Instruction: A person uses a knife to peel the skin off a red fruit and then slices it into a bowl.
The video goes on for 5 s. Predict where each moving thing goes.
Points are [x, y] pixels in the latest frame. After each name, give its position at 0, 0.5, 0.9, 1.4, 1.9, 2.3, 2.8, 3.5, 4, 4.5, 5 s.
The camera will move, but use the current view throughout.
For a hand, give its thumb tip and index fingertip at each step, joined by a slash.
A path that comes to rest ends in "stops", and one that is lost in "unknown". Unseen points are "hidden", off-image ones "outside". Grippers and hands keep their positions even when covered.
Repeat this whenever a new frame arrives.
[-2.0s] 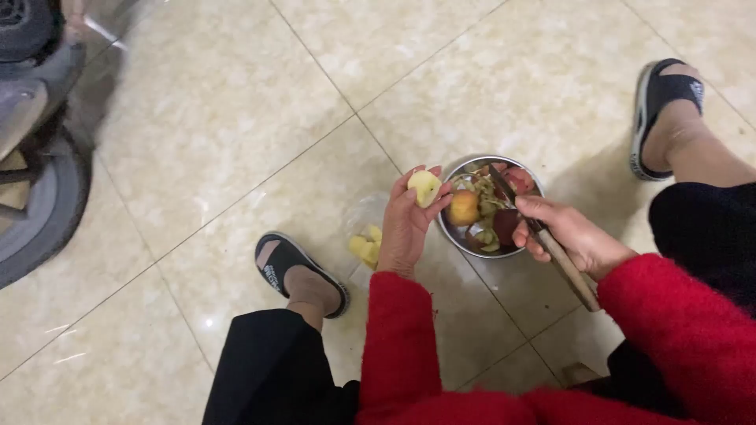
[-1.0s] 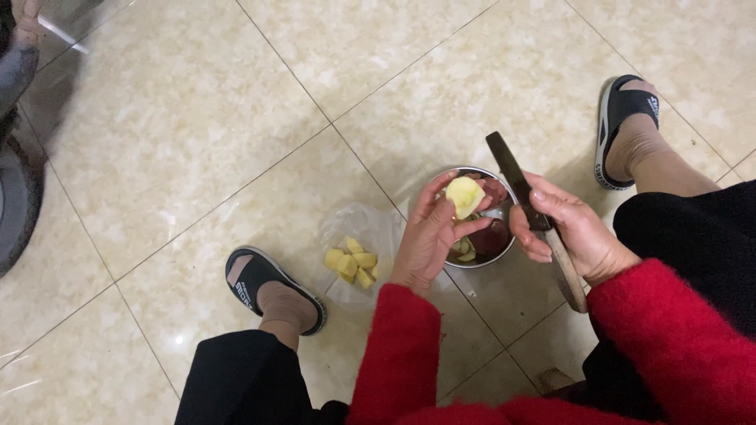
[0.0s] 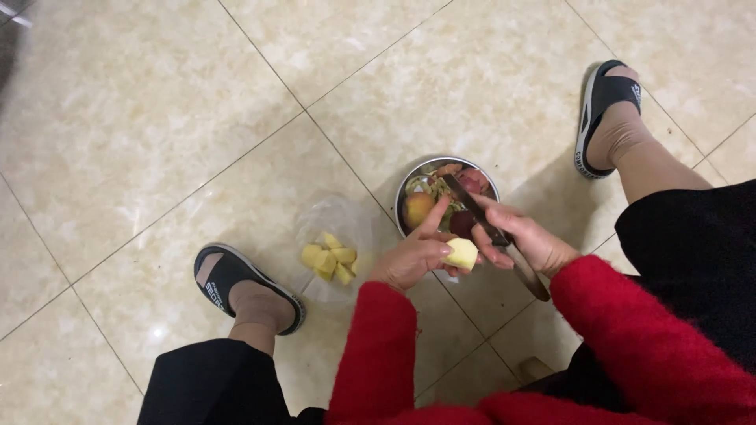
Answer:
wooden-handled knife: [497, 236] [499, 235] [500, 227] [498, 224] [522, 214] [549, 186] [611, 297] [588, 269] [562, 254] [582, 246] [572, 248]
peeled apple piece: [461, 254] [463, 254] [361, 220] hidden hidden hidden hidden hidden hidden hidden hidden
red-yellow apple: [418, 209] [418, 209] [418, 209] [418, 209] [426, 204] [432, 181] [601, 257] [547, 227] [525, 228] [552, 244] [554, 254]
left hand: [453, 256]/[448, 196] [454, 256]/[458, 198] [355, 218]/[355, 206] [336, 221]/[329, 214] [423, 219]/[430, 192] [424, 169]/[417, 176] [476, 212]/[561, 189] [478, 212]/[523, 180] [471, 217]/[484, 181] [525, 250]/[490, 175] [501, 235]/[485, 169]
right hand: [488, 207]/[453, 190] [497, 194]/[489, 258] [487, 187]/[476, 219] [483, 203]/[482, 190] [507, 195]/[513, 179] [556, 169]/[540, 143] [612, 333]/[580, 215] [549, 296]/[554, 199] [540, 283]/[543, 183] [541, 271]/[548, 178] [546, 271]/[556, 176]

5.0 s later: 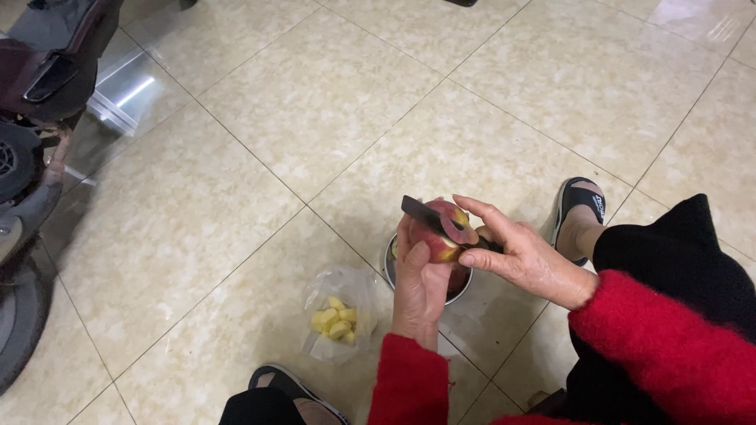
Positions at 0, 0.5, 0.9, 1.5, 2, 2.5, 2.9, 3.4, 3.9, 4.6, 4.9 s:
wooden-handled knife: [476, 241] [480, 238] [475, 246] [475, 244] [481, 227] [471, 255] [448, 249] [456, 250] [464, 258] [470, 249] [472, 250]
red-yellow apple: [439, 231] [435, 234] [431, 234] [430, 233] [434, 249] [401, 239] [404, 242] [415, 248] [428, 261] [430, 242] [431, 254]
left hand: [426, 239]/[414, 204] [450, 255]/[406, 212] [433, 255]/[400, 212] [399, 234]/[407, 208] [396, 224]/[434, 226] [366, 224]/[404, 227] [372, 224]/[410, 225] [382, 222]/[422, 229] [397, 226]/[426, 229] [399, 226]/[435, 230] [400, 232]/[438, 239]
right hand: [462, 258]/[455, 199] [465, 245]/[449, 207] [459, 261]/[443, 205] [466, 259]/[452, 205] [472, 246]/[455, 210] [449, 233]/[443, 232] [449, 261]/[429, 221] [448, 268]/[430, 225] [470, 275]/[441, 225] [471, 268]/[450, 220] [472, 268]/[450, 220]

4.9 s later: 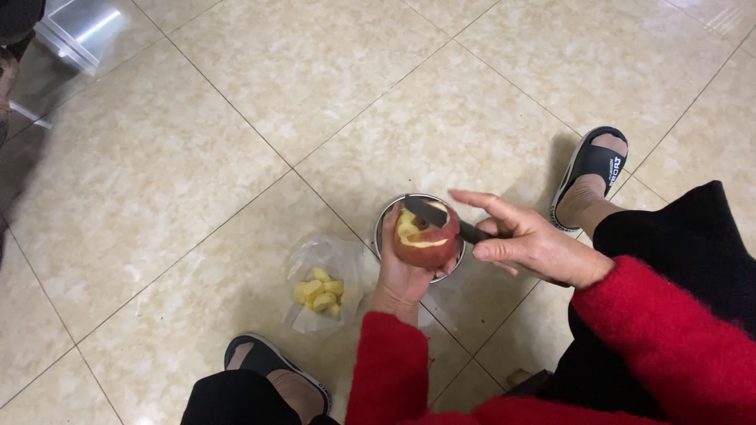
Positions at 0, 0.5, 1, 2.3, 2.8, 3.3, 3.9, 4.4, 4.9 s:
red-yellow apple: [426, 234] [421, 247] [429, 218] [425, 247] [428, 220] [423, 240] [421, 222] [419, 233] [420, 243]
left hand: [395, 208]/[434, 218] [394, 206]/[440, 222] [387, 197]/[424, 197] [379, 207]/[437, 213] [391, 201]/[420, 200] [387, 201]/[426, 200] [383, 202]/[422, 204] [378, 201]/[421, 209] [376, 198]/[425, 196]
right hand: [473, 253]/[453, 199] [474, 262]/[444, 221] [467, 239]/[451, 196] [467, 259]/[443, 221] [468, 247]/[452, 206] [468, 256]/[448, 222] [461, 248]/[448, 202] [460, 253]/[448, 219] [461, 254]/[443, 222]

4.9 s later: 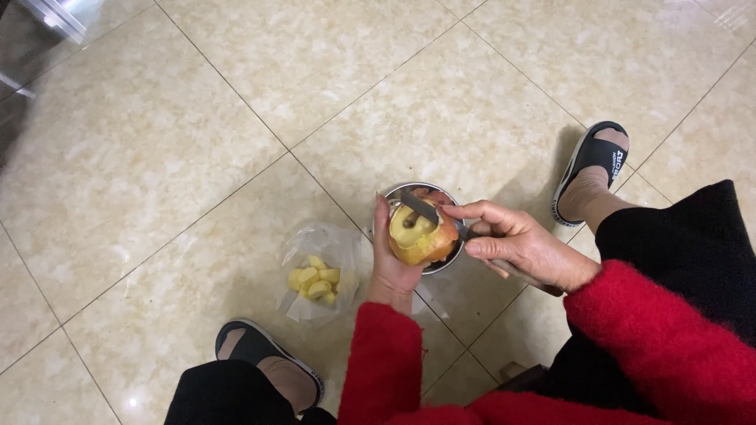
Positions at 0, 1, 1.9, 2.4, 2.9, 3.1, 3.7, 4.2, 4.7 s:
wooden-handled knife: [470, 236] [470, 238] [466, 261] [462, 265] [479, 253] [462, 236] [474, 236] [480, 238] [483, 229]
red-yellow apple: [422, 233] [422, 230] [405, 253] [393, 258] [414, 225] [424, 221] [432, 220] [433, 219] [440, 221]
left hand: [378, 184]/[428, 185] [377, 196]/[419, 189] [373, 215]/[415, 217] [374, 240]/[393, 242] [379, 199]/[411, 191] [395, 193]/[417, 187] [403, 192]/[420, 186] [402, 192]/[419, 192] [416, 198]/[428, 198]
right hand: [465, 247]/[448, 213] [462, 252]/[443, 197] [445, 239]/[431, 231] [442, 244]/[448, 260] [466, 232]/[448, 189] [461, 252]/[446, 202] [461, 255]/[446, 200] [474, 258]/[456, 197] [482, 243]/[466, 205]

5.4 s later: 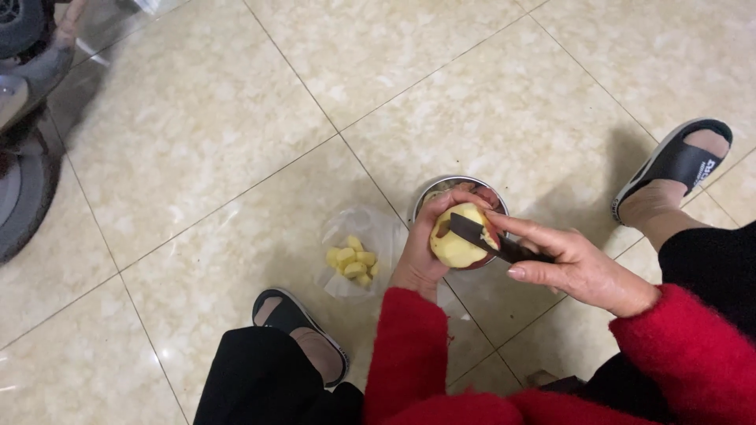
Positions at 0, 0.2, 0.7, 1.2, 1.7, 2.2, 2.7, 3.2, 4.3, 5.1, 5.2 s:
wooden-handled knife: [514, 251] [510, 247] [506, 247] [511, 231] [513, 229] [514, 233] [508, 252] [514, 239] [519, 236] [510, 234] [513, 231]
red-yellow apple: [462, 236] [462, 239] [457, 246] [469, 216] [470, 215] [463, 221] [458, 233] [471, 216] stops
left hand: [451, 197]/[482, 206] [454, 197]/[482, 209] [439, 196]/[472, 203] [441, 184]/[470, 180] [448, 182]/[475, 180] [435, 184]/[465, 186] [433, 191]/[471, 198] [427, 182]/[470, 181] [434, 186]/[457, 180] [454, 174]/[480, 173] [450, 182]/[475, 179]
right hand: [511, 274]/[490, 218] [512, 264]/[486, 225] [504, 258]/[483, 220] [492, 245]/[496, 188] [493, 242]/[492, 201] [504, 250]/[493, 204] [506, 268]/[488, 215] [493, 254]/[488, 206] [508, 244]/[496, 191] [496, 249]/[489, 202] [500, 247]/[493, 207]

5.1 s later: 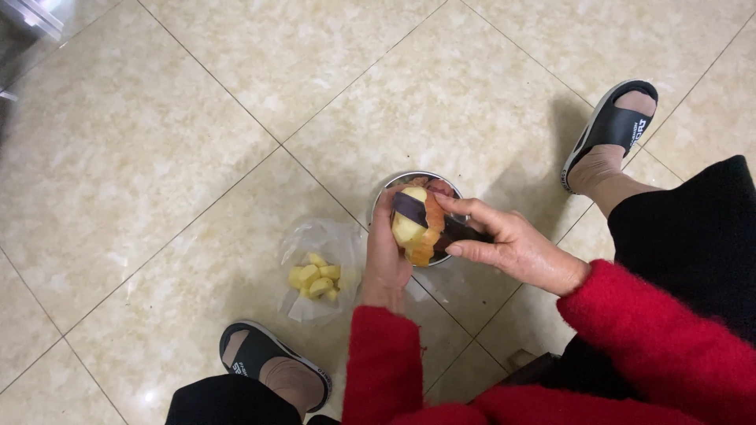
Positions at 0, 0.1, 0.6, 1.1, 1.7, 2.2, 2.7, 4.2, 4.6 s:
wooden-handled knife: [462, 233] [464, 229] [467, 237] [464, 235] [471, 227] [477, 233] [461, 234] [441, 207] [446, 212]
left hand: [396, 180]/[422, 174] [393, 188]/[419, 181] [384, 198]/[414, 193] [401, 179]/[425, 176] [393, 194]/[404, 180] [391, 202]/[409, 183] [391, 187]/[418, 178] [382, 190]/[407, 179] [379, 193]/[390, 174]
right hand: [450, 251]/[436, 203] [454, 248]/[441, 207] [457, 245]/[438, 211] [438, 260]/[430, 197] [451, 236]/[435, 185] [459, 228]/[440, 192] [447, 253]/[438, 195] [434, 213]/[414, 187] [437, 206]/[411, 185]

